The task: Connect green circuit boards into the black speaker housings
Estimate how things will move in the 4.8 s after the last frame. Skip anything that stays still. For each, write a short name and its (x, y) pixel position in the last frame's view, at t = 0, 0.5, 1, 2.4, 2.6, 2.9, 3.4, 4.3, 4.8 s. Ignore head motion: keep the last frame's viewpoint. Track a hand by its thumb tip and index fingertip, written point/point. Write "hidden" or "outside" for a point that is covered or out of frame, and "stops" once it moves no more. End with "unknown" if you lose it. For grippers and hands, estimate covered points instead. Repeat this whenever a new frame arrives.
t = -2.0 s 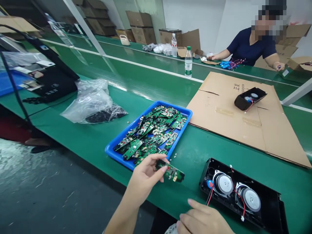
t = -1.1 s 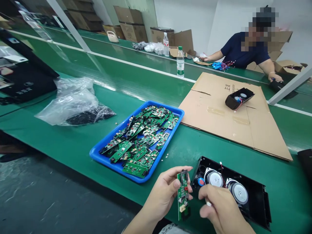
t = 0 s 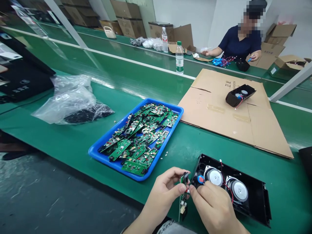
green circuit board: (183, 197) (184, 196) (186, 196) hidden (213, 190) (215, 189) (217, 189) (215, 193) (217, 195)
left hand: (188, 185)/(189, 176) (191, 186)/(191, 176) (194, 188)/(194, 177) unknown
right hand: (196, 194)/(189, 193) (195, 192)/(190, 191) (194, 199)/(190, 198) (230, 192)/(224, 201) (231, 188)/(225, 192) (228, 187)/(223, 193) (228, 189)/(224, 200) (219, 191)/(217, 191) (232, 177)/(226, 178)

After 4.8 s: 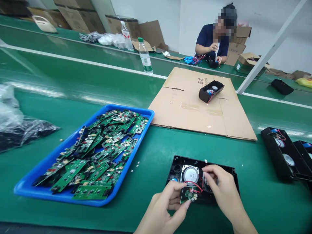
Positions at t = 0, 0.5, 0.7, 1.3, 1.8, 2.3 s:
green circuit board: (189, 194) (193, 184) (194, 182) (194, 184) (194, 188) (194, 185)
left hand: (188, 201)/(189, 192) (190, 189)/(193, 181) (190, 188)/(193, 179) (192, 190)/(195, 182) (191, 193)/(199, 183) (191, 190)/(199, 182)
right hand: (205, 171)/(201, 173) (208, 184)/(201, 189) (207, 185)/(200, 188) (205, 183)/(200, 186) (203, 186)/(198, 192) (203, 183)/(200, 189)

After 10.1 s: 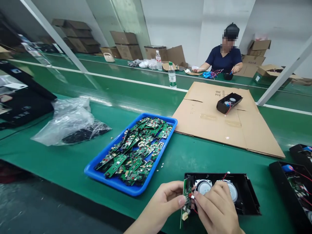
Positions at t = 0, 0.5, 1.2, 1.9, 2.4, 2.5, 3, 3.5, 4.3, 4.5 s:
green circuit board: (186, 200) (183, 204) (186, 205) (169, 186) (187, 196) (193, 194) (199, 187) (199, 186) (198, 189) (197, 187)
black speaker housing: (221, 193) (221, 193) (221, 193) (215, 191) (205, 185) stops
left hand: (188, 199)/(196, 192) (187, 199)/(195, 199) (197, 216)/(192, 217) (167, 192)/(173, 183) (193, 204)/(192, 195) (195, 203)/(196, 193) (198, 194)/(201, 185) (200, 193)/(204, 185) (197, 194)/(205, 189) (194, 192)/(200, 185)
right hand: (198, 197)/(192, 197) (201, 199)/(195, 197) (199, 204)/(191, 201) (212, 204)/(211, 210) (217, 188)/(208, 188) (217, 189)/(211, 188) (212, 193)/(205, 198) (209, 196)/(203, 200) (207, 194)/(204, 181) (223, 173)/(218, 168)

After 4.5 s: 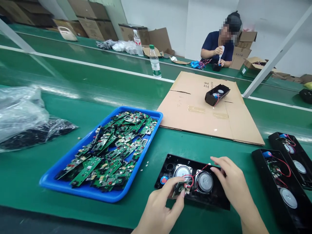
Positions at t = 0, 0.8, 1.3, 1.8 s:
green circuit board: (182, 189) (182, 182) stops
left hand: (181, 190)/(188, 182) (182, 183)/(185, 174) (183, 184)/(187, 174) (183, 185)/(190, 179)
right hand: (211, 167)/(206, 161) (197, 179)/(192, 184) (195, 181)/(193, 190) (192, 185)/(192, 198)

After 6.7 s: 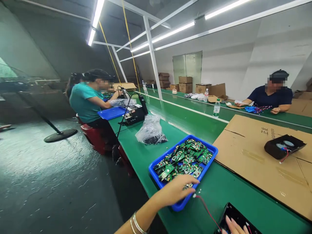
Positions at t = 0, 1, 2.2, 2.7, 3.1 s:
green circuit board: (188, 187) (216, 202) (225, 215) (232, 222) (234, 232)
left hand: (193, 193)/(200, 184) (218, 197)/(221, 200) (221, 208)/(223, 208) (227, 221)/(232, 209) outside/(237, 226)

